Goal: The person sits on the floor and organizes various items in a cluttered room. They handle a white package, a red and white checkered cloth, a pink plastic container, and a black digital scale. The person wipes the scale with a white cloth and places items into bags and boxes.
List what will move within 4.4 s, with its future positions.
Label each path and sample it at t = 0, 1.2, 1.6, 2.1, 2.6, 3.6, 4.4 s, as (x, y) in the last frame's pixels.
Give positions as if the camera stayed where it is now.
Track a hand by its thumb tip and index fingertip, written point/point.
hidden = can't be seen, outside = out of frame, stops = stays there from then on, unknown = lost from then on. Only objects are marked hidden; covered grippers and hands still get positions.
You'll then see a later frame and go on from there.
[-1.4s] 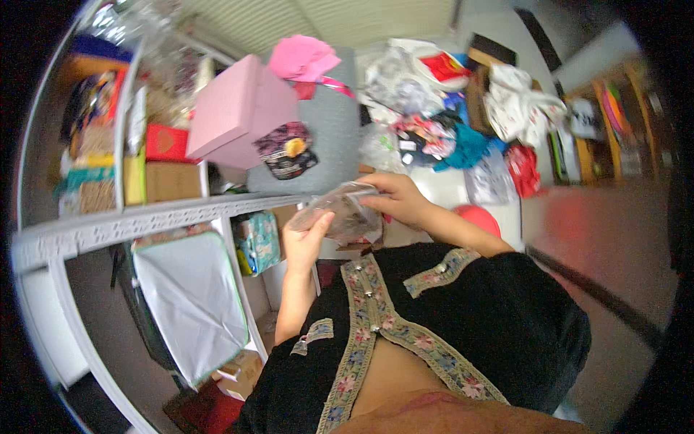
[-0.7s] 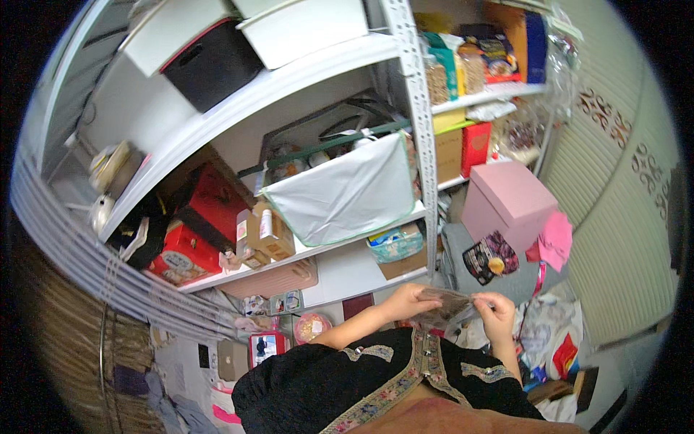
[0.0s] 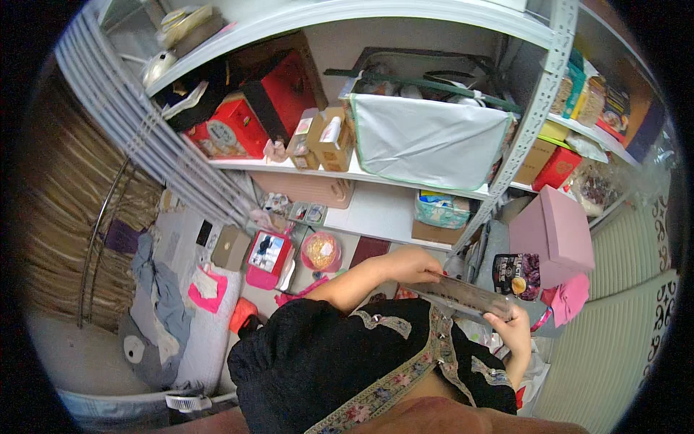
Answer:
flat beige and white plastic package: (464, 298) (423, 268) (399, 272) (400, 298) (401, 301) (407, 316) (402, 305)
left hand: (435, 281)/(436, 277) (373, 279)/(372, 276) (353, 297)/(350, 292) (373, 338)/(367, 329) (366, 340)/(342, 325) (378, 334)/(384, 328) (374, 313)/(374, 309)
right hand: (490, 316)/(493, 306) (479, 289)/(480, 280) (464, 269)/(462, 261) (446, 260)/(440, 252) (451, 257)/(444, 247) (453, 312)/(445, 309) (441, 302)/(440, 302)

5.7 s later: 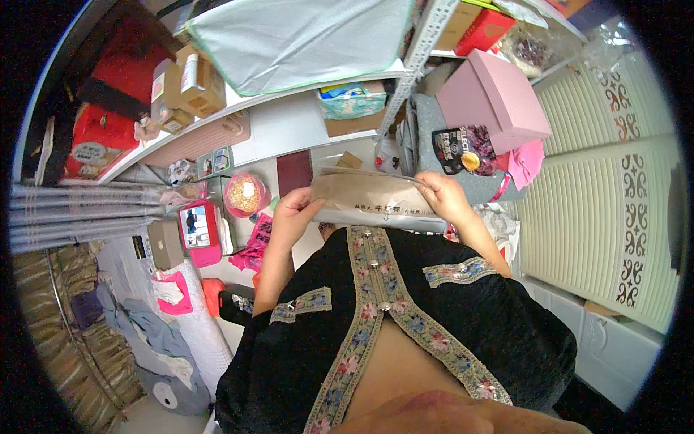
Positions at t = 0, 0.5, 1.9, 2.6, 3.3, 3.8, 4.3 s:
flat beige and white plastic package: (376, 199) (417, 194) (269, 34) (258, 32) (261, 32) (254, 30) (260, 31)
fabric storage box with green-trimmed white flap: (298, 41) (298, 41) (285, 9) (288, 18) (280, 24) (274, 21) (284, 23)
white tote bag with black lettering: hidden hidden outside outside (344, 4) (340, 4) outside
left hand: (321, 201)/(319, 187) (368, 184)/(360, 180) (223, 38)/(231, 28) (236, 36)/(236, 30) stops
right hand: (420, 188)/(417, 183) (458, 193)/(457, 188) outside outside outside outside outside

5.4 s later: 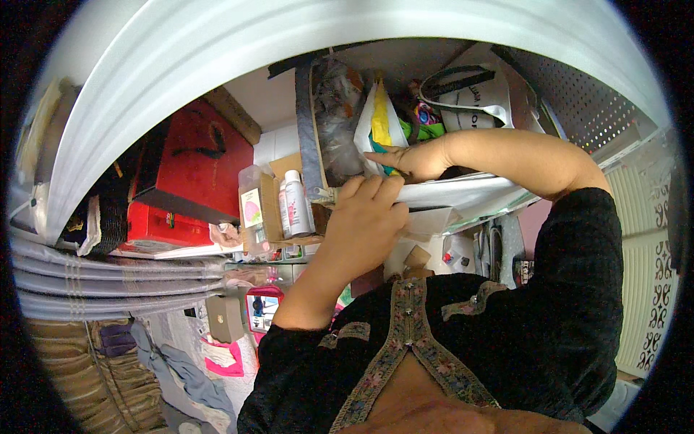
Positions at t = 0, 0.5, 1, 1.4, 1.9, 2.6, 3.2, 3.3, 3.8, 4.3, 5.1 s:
flat beige and white plastic package: (427, 222) (404, 243) (488, 150) (515, 165) (513, 174) (443, 246) (444, 255) (444, 254) (431, 230) (433, 230) (432, 237)
fabric storage box with green-trimmed white flap: (428, 191) (412, 196) (412, 196) (412, 196) (412, 196) (427, 210) (428, 216) (428, 216) (429, 202) stops
white tote bag with black lettering: (477, 106) (482, 119) (487, 124) (493, 129) (493, 129) (493, 129) (493, 129) (493, 129) (493, 129) (498, 117) (504, 124)
white bag with yellow contents: (380, 128) (412, 131) (412, 131) (385, 117) (378, 111) (400, 110) stops
red patterned bag with green handles: (423, 125) (423, 125) (423, 125) (423, 125) (423, 125) (428, 140) (432, 128) (433, 127) (431, 146) stops
left hand: (400, 225)/(398, 216) (376, 223)/(382, 211) (475, 61)/(465, 69) (424, 161)/(415, 158) (377, 179)/(381, 159) (410, 198)/(419, 198) (407, 160)/(411, 153) (406, 160)/(411, 154) (410, 195)/(412, 194) (453, 187)/(457, 182) (450, 151)/(454, 147)
right hand: (402, 187)/(366, 155) (499, 162)/(475, 132) (492, 123)/(483, 117) (518, 130)/(522, 135) (529, 160)/(530, 160) (485, 239)/(485, 228) (485, 255)/(488, 243) (485, 252)/(488, 241) (476, 228)/(478, 220) (474, 230)/(480, 223) (472, 235)/(479, 227)

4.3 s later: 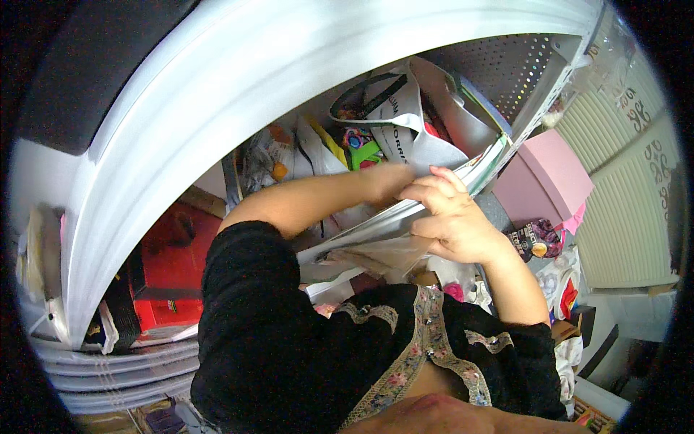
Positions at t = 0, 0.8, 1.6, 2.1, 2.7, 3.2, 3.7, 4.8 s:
flat beige and white plastic package: (385, 255) (385, 261) (386, 242) (400, 230) (434, 224) (443, 237) (467, 288) (432, 287)
fabric storage box with green-trimmed white flap: (374, 226) (376, 228) (380, 215) (381, 209) (386, 185) (399, 185) stops
white tote bag with black lettering: (418, 119) (423, 125) (424, 125) (407, 129) (407, 129) hidden hidden hidden
left hand: (410, 198)/(413, 192) (386, 171)/(389, 165) (438, 142)/(454, 103) (339, 253)/(332, 230) (368, 261)/(359, 245) (415, 285)/(385, 266) (460, 307)/(457, 299) (438, 376)/(436, 371)
right hand: (426, 240)/(428, 232) (426, 246)/(429, 236) (426, 226)/(428, 220) (425, 206)/(425, 201) (450, 208)/(451, 204) (454, 231)/(451, 226) (492, 295)/(486, 289) (463, 290)/(463, 284)

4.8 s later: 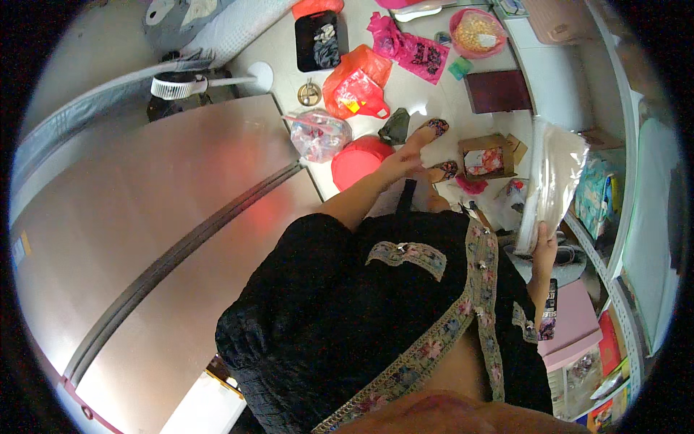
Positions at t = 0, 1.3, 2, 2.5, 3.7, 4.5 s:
flat beige and white plastic package: (551, 184) (482, 150) (499, 179) (483, 207) (452, 242) (453, 238)
translucent white printed plastic bag: hidden hidden hidden hidden (366, 217) (389, 236)
left hand: (420, 161)/(421, 158) (480, 149)/(475, 149) (490, 176)/(500, 171) (463, 203)/(480, 198) (453, 238)/(462, 237) (448, 235)/(457, 233)
right hand: (542, 223)/(539, 221) (468, 174)/(466, 172) (471, 192)/(478, 192) (451, 216)/(459, 218) (363, 221)/(366, 230) (427, 250)/(432, 245)

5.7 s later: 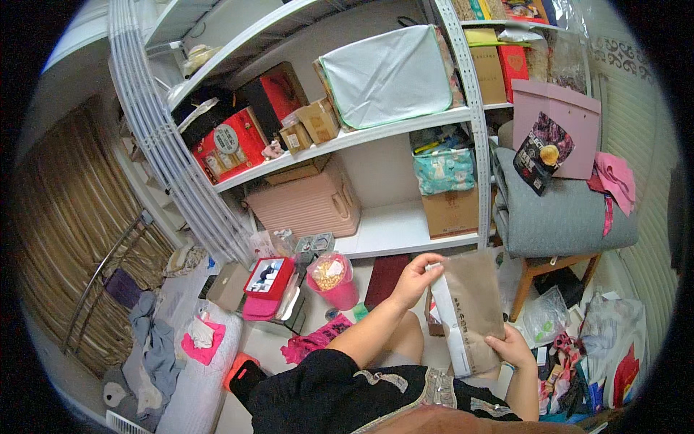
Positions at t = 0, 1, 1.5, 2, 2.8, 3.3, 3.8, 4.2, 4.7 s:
flat beige and white plastic package: (468, 312) (452, 309) (457, 305) (447, 300) (471, 287) (485, 295) (480, 321) (490, 322) (489, 318)
left hand: (441, 270)/(443, 258) (435, 263)/(402, 267) (417, 257)/(427, 261) (413, 263)/(422, 259) (460, 299)/(462, 290) (467, 301)/(471, 298) (469, 321)/(470, 308) (481, 325)/(481, 309) (478, 331)/(478, 314)
right hand: (487, 340)/(487, 327) (485, 333)/(486, 320) (482, 332)/(482, 318) (470, 342)/(469, 329) (481, 338)/(486, 328) (496, 345)/(502, 334) (495, 362)/(499, 349) (547, 358)/(548, 359) (555, 331)/(562, 322)

